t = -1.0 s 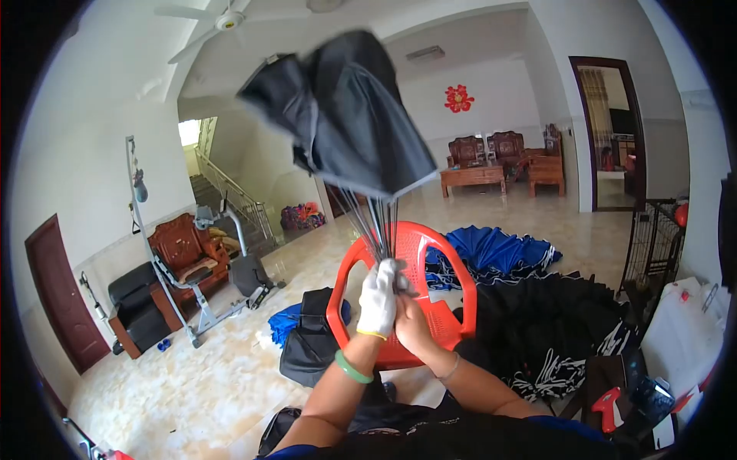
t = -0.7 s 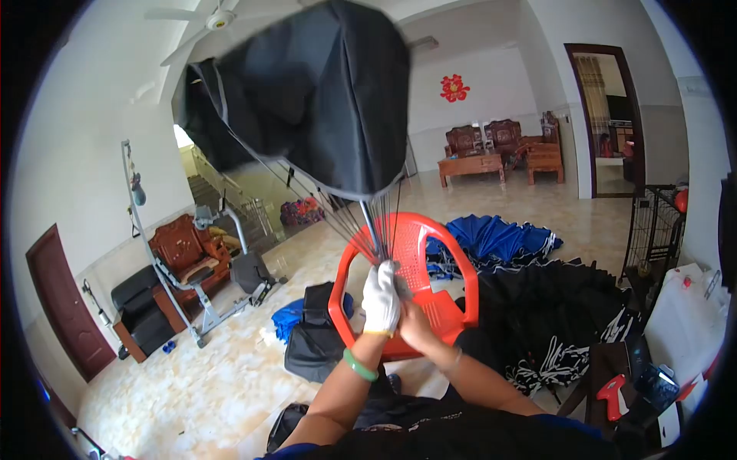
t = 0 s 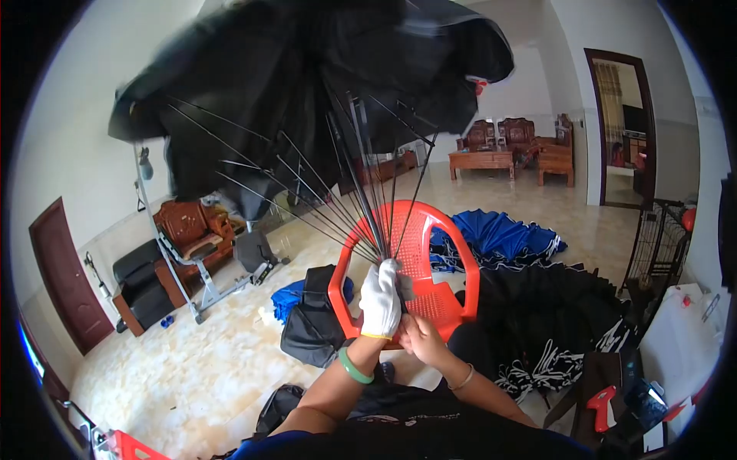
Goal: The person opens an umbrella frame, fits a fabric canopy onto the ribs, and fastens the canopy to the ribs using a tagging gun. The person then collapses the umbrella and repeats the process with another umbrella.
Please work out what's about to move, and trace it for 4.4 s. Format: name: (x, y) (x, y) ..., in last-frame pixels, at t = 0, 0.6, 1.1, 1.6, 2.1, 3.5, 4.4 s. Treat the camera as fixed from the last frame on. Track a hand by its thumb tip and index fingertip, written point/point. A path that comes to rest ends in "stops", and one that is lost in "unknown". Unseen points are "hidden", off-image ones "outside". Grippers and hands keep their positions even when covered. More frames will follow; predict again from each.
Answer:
black umbrella with grey trim: (340, 109) (341, 98) (319, 58) (326, 57) (365, 36) (370, 303) (354, 293)
left hand: (387, 264)/(398, 269) (363, 164)/(379, 183) (323, 72)/(341, 94) (325, 57)/(327, 74) (252, 161)/(222, 115) (278, 390)/(279, 389) (268, 390)/(269, 391)
right hand: (402, 323)/(402, 337) (409, 318)/(412, 338) (407, 341)/(415, 362) (371, 288)/(375, 312) (391, 116)/(397, 102) (374, 244)/(379, 244) (275, 388)/(263, 383)

